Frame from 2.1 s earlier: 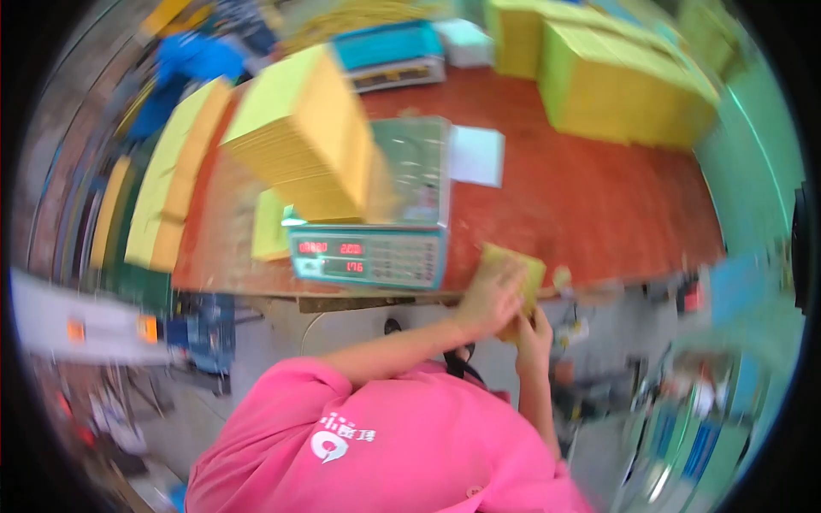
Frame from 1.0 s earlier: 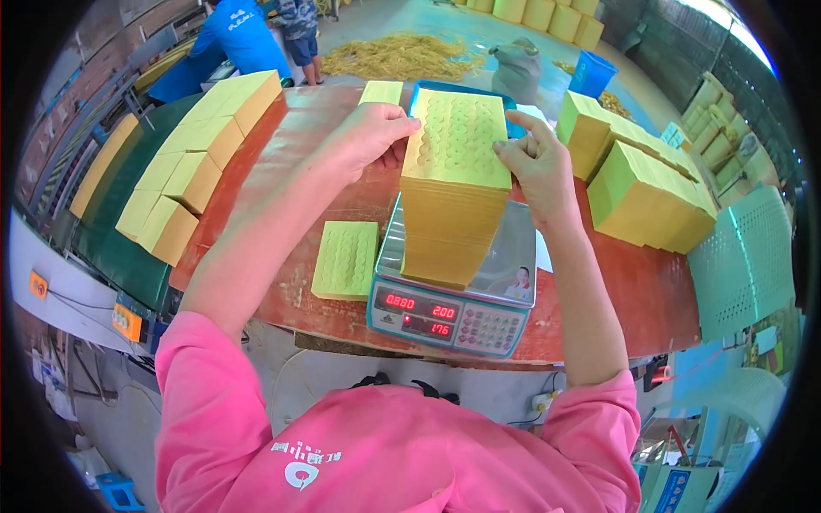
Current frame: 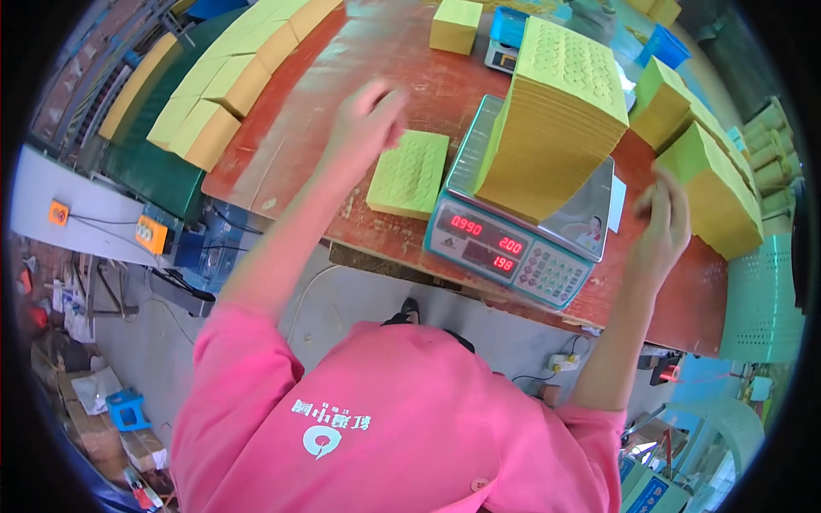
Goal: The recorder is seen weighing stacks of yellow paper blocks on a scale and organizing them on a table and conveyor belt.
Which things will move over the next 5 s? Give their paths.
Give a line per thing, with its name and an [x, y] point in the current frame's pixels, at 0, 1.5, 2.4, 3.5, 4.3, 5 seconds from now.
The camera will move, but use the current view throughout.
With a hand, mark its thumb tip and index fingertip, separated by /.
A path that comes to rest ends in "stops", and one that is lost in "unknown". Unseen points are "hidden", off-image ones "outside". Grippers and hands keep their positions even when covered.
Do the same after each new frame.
thin bunch of yellow paper sheets: [571, 67] [571, 67] [571, 67] [571, 67] [596, 89] [658, 171]
tall stack of yellow paper: [545, 141] [545, 141] [545, 141] [545, 141] [543, 138] [612, 201]
left hand: [404, 93]/[403, 110] [421, 168]/[423, 140] [379, 189]/[389, 154] [358, 214]/[360, 208] [534, 53]/[537, 75] [606, 127]/[596, 145]
right hand: [660, 184]/[652, 168] [468, 309]/[462, 301] [411, 284]/[406, 275] [421, 293]/[414, 287] [556, 195]/[562, 174] [590, 278]/[573, 261]

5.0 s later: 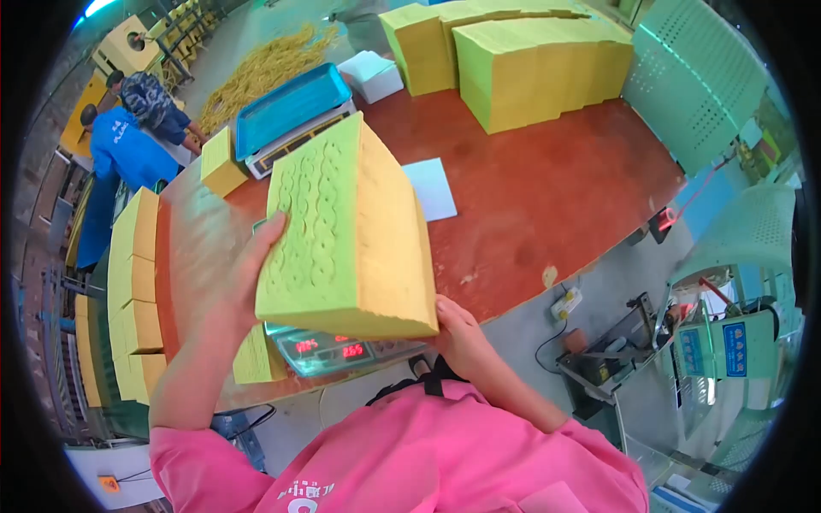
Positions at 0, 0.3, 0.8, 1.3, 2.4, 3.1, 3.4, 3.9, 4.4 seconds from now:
thin bunch of yellow paper sheets: [312, 224] [383, 100] [424, 48] [447, 47] hidden hidden hidden hidden hidden
tall stack of yellow paper: [366, 244] [429, 122] [439, 87] [454, 83] stops
yellow paper block: [146, 377] [146, 377] [146, 377] [146, 377] [148, 376] [172, 372] [189, 380] [221, 385] [225, 362]
left hand: [278, 213]/[314, 211] [354, 101]/[381, 108] [409, 62]/[416, 78] [449, 53]/[446, 57] [147, 398]/[145, 397] [147, 355]/[151, 360] [161, 365]/[168, 365] [202, 391]/[189, 373] [214, 376]/[215, 351]
right hand: [440, 299]/[415, 296] [495, 175]/[476, 174] [474, 127]/[459, 131] [508, 163]/[497, 158] [239, 430]/[237, 434] [223, 418]/[223, 423] [237, 424]/[238, 423] [240, 408]/[235, 400] [231, 420]/[212, 395]

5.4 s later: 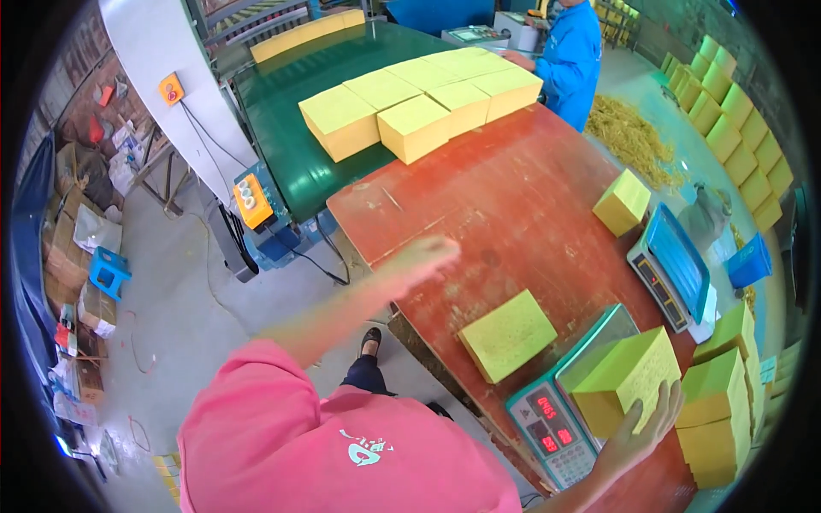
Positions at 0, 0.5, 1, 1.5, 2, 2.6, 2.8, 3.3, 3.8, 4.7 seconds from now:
yellow paper block: [414, 128] [422, 129] [422, 129] [429, 148] [408, 261] [396, 262] [393, 264] [368, 296] [559, 393] [676, 369]
left hand: [459, 250]/[459, 250] [431, 138]/[418, 106] [427, 123]/[415, 113] [431, 142]/[424, 138] [422, 258]/[451, 248] [376, 269]/[379, 265] [374, 265]/[387, 259] [339, 287]/[359, 292] [517, 358]/[531, 360] [690, 338]/[667, 334]
right hand: [640, 406]/[661, 383] [416, 274]/[422, 257] [408, 281]/[418, 266] [411, 278]/[420, 262] [446, 252]/[463, 242] [407, 274]/[431, 272] [405, 276]/[430, 274] [410, 344]/[409, 340] [585, 427]/[589, 401] [682, 380]/[667, 375]

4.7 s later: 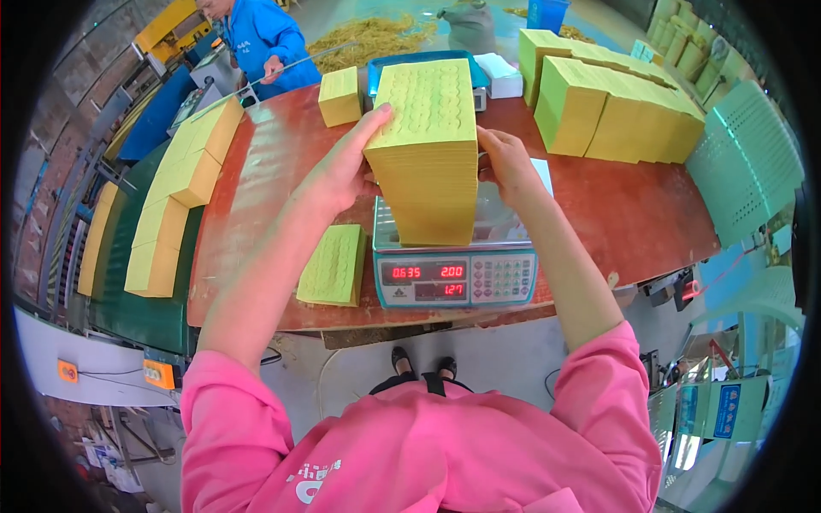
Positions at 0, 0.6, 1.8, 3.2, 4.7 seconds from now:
left hand: [389, 109]/[402, 128] [376, 158]/[390, 156] [482, 348]/[490, 350] [380, 389]/[377, 396] [351, 406]/[347, 410]
right hand: [474, 129]/[463, 143] [487, 159]/[477, 150] [310, 444]/[284, 434] [180, 422]/[165, 409] [189, 421]/[176, 412]

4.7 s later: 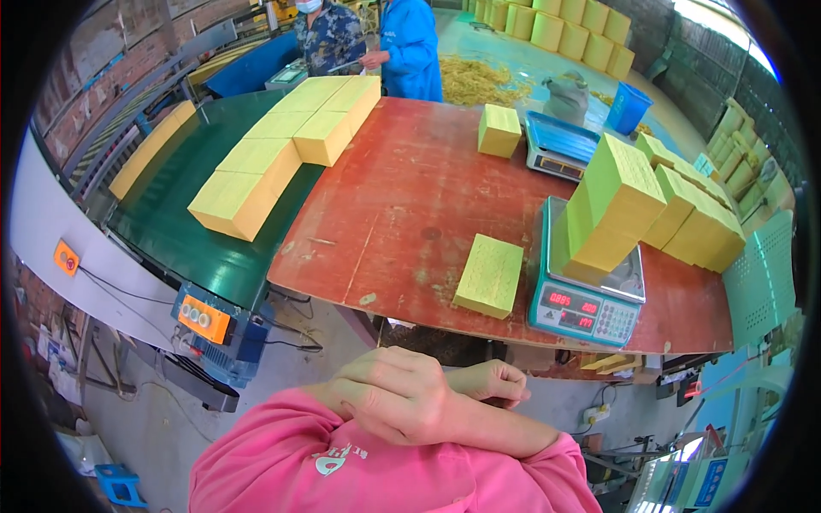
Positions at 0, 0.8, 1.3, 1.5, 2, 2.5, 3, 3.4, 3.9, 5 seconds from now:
thin bunch of yellow paper sheets: hidden hidden hidden hidden hidden [495, 271] [495, 271] [494, 266] [483, 304] [627, 163]
left hand: [529, 399]/[514, 405] [521, 398]/[511, 405] [448, 343]/[440, 355] [473, 347]/[462, 359] [554, 324]/[554, 333] [464, 297]/[464, 296] [475, 312]/[480, 295] [478, 298]/[480, 292] [455, 322]/[454, 318] [607, 154]/[600, 162]
right hand: [354, 402]/[349, 388] [337, 412]/[334, 399] [489, 370]/[490, 362] [510, 387]/[511, 381] [565, 370]/[565, 366] [586, 366]/[583, 362] [539, 361]/[535, 357] [522, 346]/[516, 342] [500, 325]/[500, 319] [642, 171]/[645, 167]

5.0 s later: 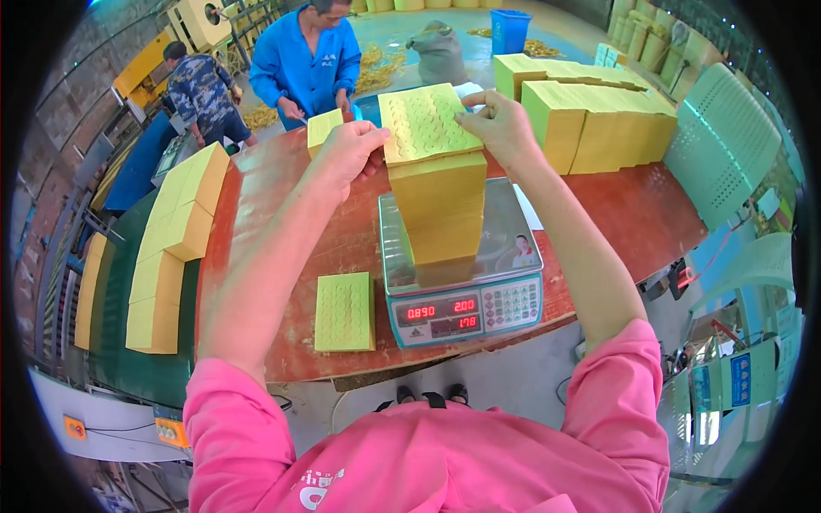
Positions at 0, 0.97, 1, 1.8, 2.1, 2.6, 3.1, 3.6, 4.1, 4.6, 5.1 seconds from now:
yellow paper block: [443, 237] [443, 237] [443, 237] [443, 237] [443, 237] [448, 235] [476, 282] [505, 262] [642, 229] [673, 194] [683, 181]
yellow paper block: [436, 182] [436, 182] [436, 182] [436, 182] [436, 182] [443, 176] [487, 228] [504, 219] [644, 198] [685, 165] [693, 152]
thin bunch of yellow paper sheets: [427, 123] [428, 131] [428, 131] [428, 131] [428, 131] [432, 130] [493, 190] [479, 188] [635, 176] [686, 148] [695, 137]
left hand: [389, 130]/[383, 146] [367, 137]/[364, 159] [358, 139]/[356, 162] [331, 324]/[338, 338] [323, 266]/[347, 267] [410, 121]/[423, 138] [480, 160]/[493, 188] [467, 162]/[463, 182] [607, 178]/[608, 190] [680, 157]/[666, 165] [691, 140]/[674, 150]
right hand: [456, 119]/[465, 109] [498, 134]/[491, 122] [502, 140]/[495, 128] [545, 278]/[535, 267] [542, 277]/[533, 270] [478, 148]/[462, 143] [527, 221]/[513, 214] [497, 288]/[471, 285] [648, 234]/[635, 228] [680, 207]/[685, 204] [658, 225]/[661, 218]

